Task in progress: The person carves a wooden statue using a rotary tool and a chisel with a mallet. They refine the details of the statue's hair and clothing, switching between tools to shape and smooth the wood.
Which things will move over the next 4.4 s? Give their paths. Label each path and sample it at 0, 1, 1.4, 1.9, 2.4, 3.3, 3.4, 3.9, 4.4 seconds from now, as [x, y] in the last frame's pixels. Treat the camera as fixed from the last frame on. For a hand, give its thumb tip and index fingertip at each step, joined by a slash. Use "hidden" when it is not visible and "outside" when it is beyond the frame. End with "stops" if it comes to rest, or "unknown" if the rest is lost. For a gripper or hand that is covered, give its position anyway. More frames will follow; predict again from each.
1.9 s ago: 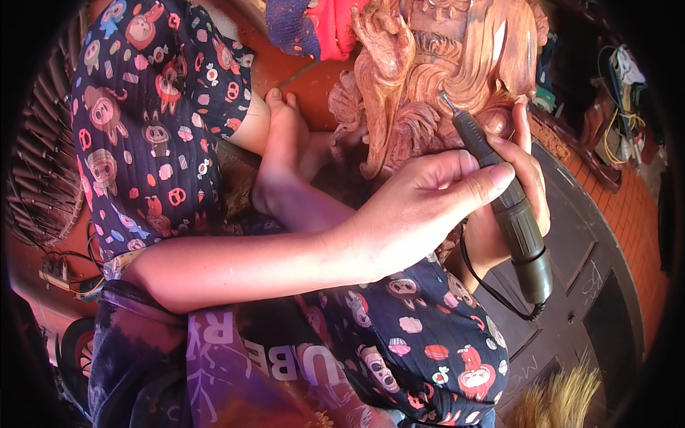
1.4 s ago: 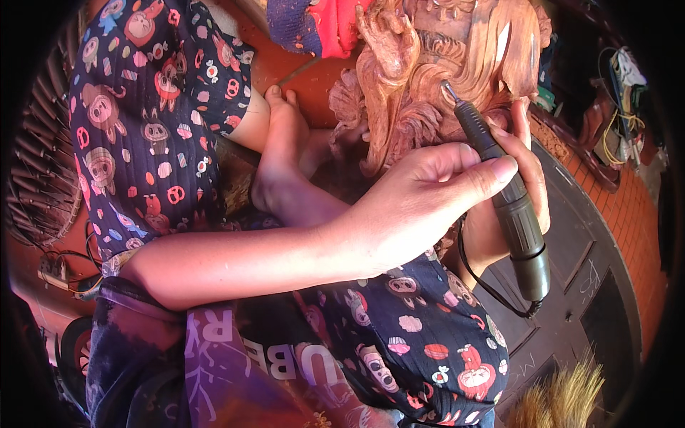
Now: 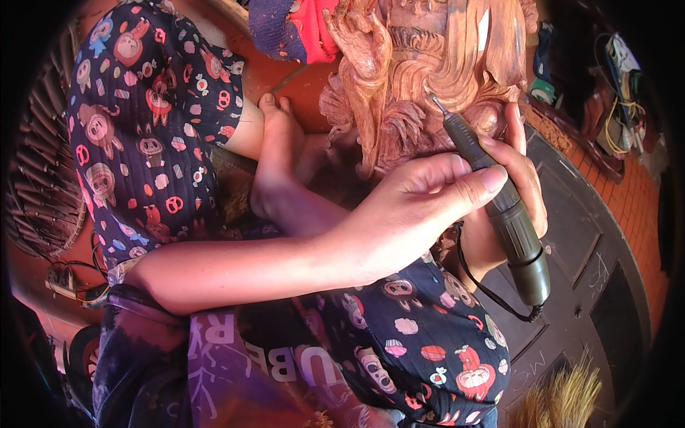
dark green rotary carving tool: [505, 203] [506, 205] [519, 207] [509, 206] [517, 209] [499, 212] [501, 213] [509, 208] [502, 206]
left hand: [488, 172]/[504, 196] [485, 176]/[502, 193] [509, 182]/[513, 208] [495, 180]/[508, 195] [507, 178]/[517, 203] [474, 186]/[494, 186] [479, 185]/[494, 186] [487, 183]/[496, 187] [468, 178]/[488, 184]
right hand: [458, 159]/[488, 136] [461, 162]/[488, 137] [475, 165]/[506, 142] [463, 167]/[492, 141] [472, 171]/[502, 143] [455, 186]/[488, 152] [457, 185]/[490, 151] [464, 179]/[496, 144] [455, 179]/[489, 145]

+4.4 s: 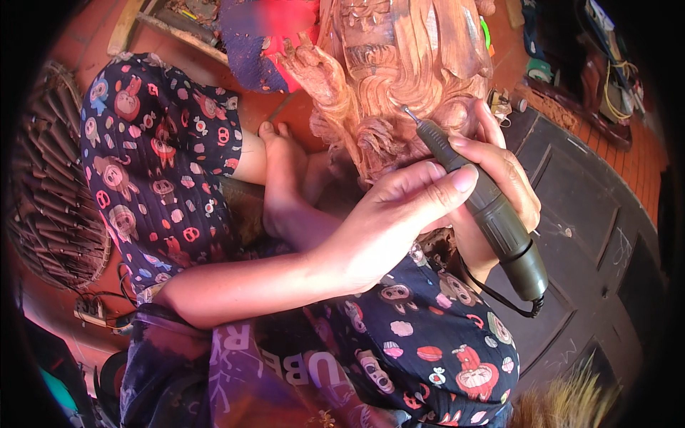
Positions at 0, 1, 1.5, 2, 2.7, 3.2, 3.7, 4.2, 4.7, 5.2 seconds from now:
dark green rotary carving tool: [486, 200] [465, 236] [460, 214] [472, 210] [477, 208] [484, 209] [488, 196] [484, 206] stops
left hand: [446, 178]/[470, 180] [445, 203]/[457, 206] [437, 178]/[465, 186] [449, 155]/[464, 207] [458, 162]/[466, 201] [463, 162]/[469, 218] [478, 148]/[474, 190] [454, 151]/[464, 209] [458, 154]/[470, 202] [452, 159]/[471, 202]
right hand: [435, 181]/[462, 141] [435, 211]/[464, 174] [420, 183]/[453, 147] [436, 176]/[463, 145] [445, 172]/[472, 140] [445, 183]/[477, 142] [453, 167]/[484, 126] [449, 175]/[476, 138] [448, 168]/[477, 140] [447, 173]/[470, 145]

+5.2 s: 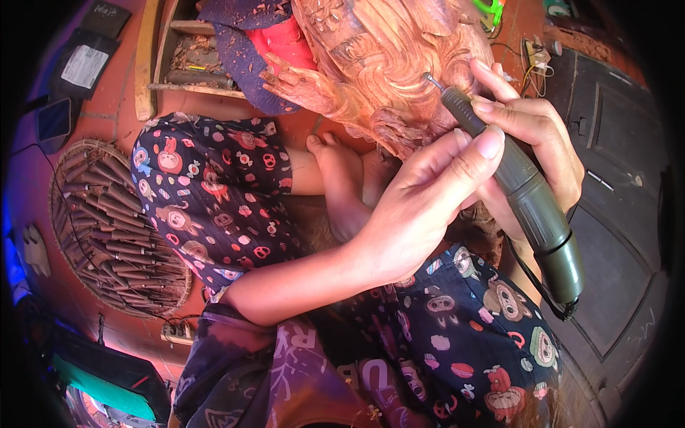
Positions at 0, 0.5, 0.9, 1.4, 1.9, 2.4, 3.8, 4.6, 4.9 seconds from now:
dark green rotary carving tool: [518, 178] [521, 170] [517, 179] [522, 177] [508, 185] [491, 195] [493, 187] [479, 194] [480, 193]
left hand: [470, 130]/[509, 172] [484, 123]/[506, 174] [464, 127]/[500, 185] [479, 127]/[519, 171] [469, 138]/[506, 153] [450, 160]/[488, 175] [459, 147]/[494, 145] [448, 153]/[482, 141] [448, 149]/[483, 143]
right hand: [472, 147]/[486, 108] [475, 148]/[492, 96] [469, 147]/[485, 109] [472, 144]/[489, 103] [459, 153]/[480, 115] [448, 173]/[463, 123] [450, 156]/[472, 112] [441, 157]/[458, 124] [440, 158]/[458, 123]

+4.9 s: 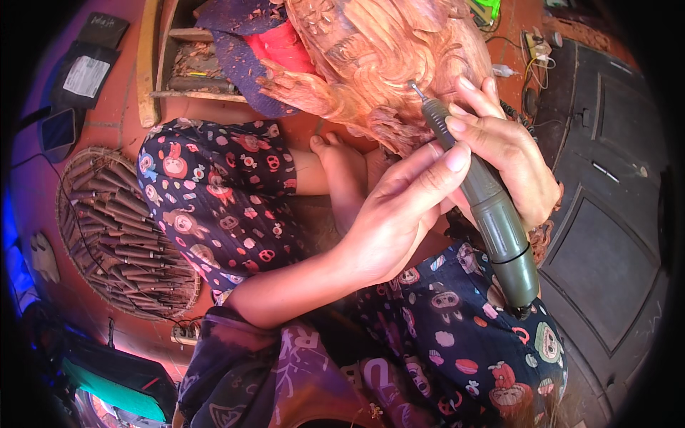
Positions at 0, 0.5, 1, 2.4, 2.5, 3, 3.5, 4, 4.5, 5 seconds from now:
dark green rotary carving tool: [482, 189] [483, 188] [488, 190] [485, 191] [490, 189] [505, 183] [495, 188] [497, 179] [504, 170] [505, 166]
left hand: [447, 145]/[484, 138] [445, 153]/[483, 152] [452, 152]/[489, 153] [448, 151]/[484, 137] [455, 150]/[489, 137] [462, 143]/[500, 144] [462, 146]/[497, 137] [463, 125]/[493, 132] [467, 113]/[499, 131] [467, 108]/[503, 127]
right hand: [440, 154]/[457, 119] [439, 158]/[455, 117] [444, 161]/[458, 117] [444, 159]/[456, 121] [448, 160]/[461, 120] [453, 151]/[476, 102] [451, 154]/[475, 109] [448, 148]/[475, 103] [452, 135]/[480, 89] [453, 133]/[481, 84]

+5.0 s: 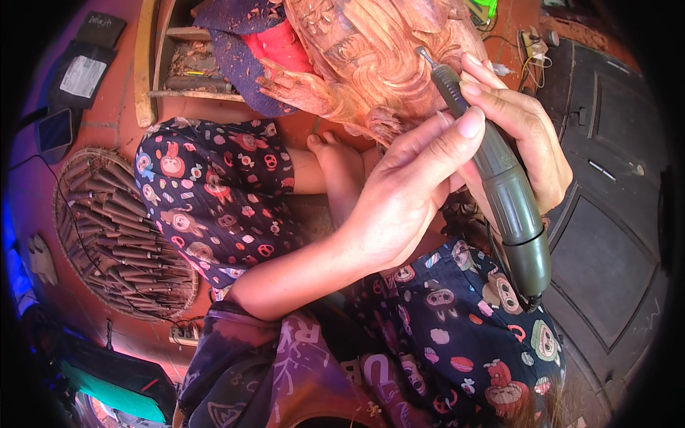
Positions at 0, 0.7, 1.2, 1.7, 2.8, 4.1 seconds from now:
dark green rotary carving tool: [500, 163] [508, 156] [511, 165] [508, 165] [507, 165] [485, 175]
left hand: [463, 107]/[498, 125] [469, 105]/[499, 132] [470, 121]/[501, 144] [463, 125]/[498, 140] [465, 126]/[501, 133] [451, 122]/[481, 132]
right hand: [449, 131]/[476, 84] [461, 125]/[481, 78] [465, 134]/[480, 89] [461, 136]/[479, 90] [457, 131]/[482, 89] [435, 144]/[464, 100]

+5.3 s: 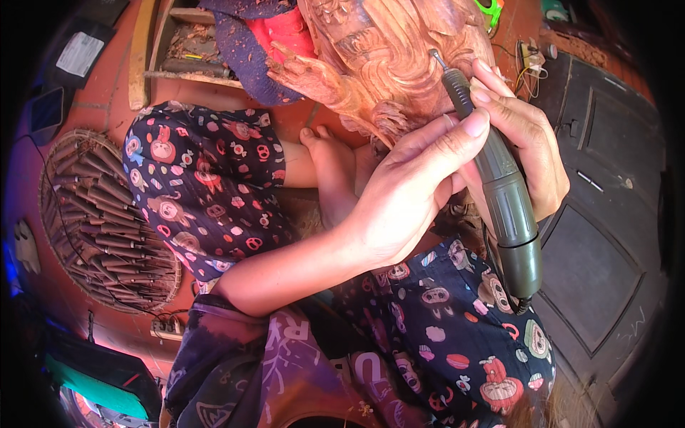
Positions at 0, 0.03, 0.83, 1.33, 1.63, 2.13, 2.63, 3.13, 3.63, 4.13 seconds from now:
dark green rotary carving tool: [499, 167] [497, 167] [481, 184] [491, 176] [480, 181] [492, 177] [472, 184] [492, 175] [477, 182] [480, 179]
left hand: [461, 121]/[494, 138] [462, 120]/[494, 137] [453, 131]/[479, 143] [464, 118]/[488, 137] [452, 128]/[477, 142] [463, 123]/[487, 139] [440, 134]/[470, 141] [461, 126]/[489, 136] [445, 132]/[474, 138] [448, 132]/[477, 141]
right hand: [456, 130]/[482, 92] [455, 131]/[481, 93] [437, 151]/[462, 114] [449, 141]/[476, 103] [438, 146]/[463, 110] [449, 139]/[476, 102] [430, 152]/[453, 116] [444, 140]/[473, 102] [436, 148]/[459, 114] [437, 144]/[463, 109]

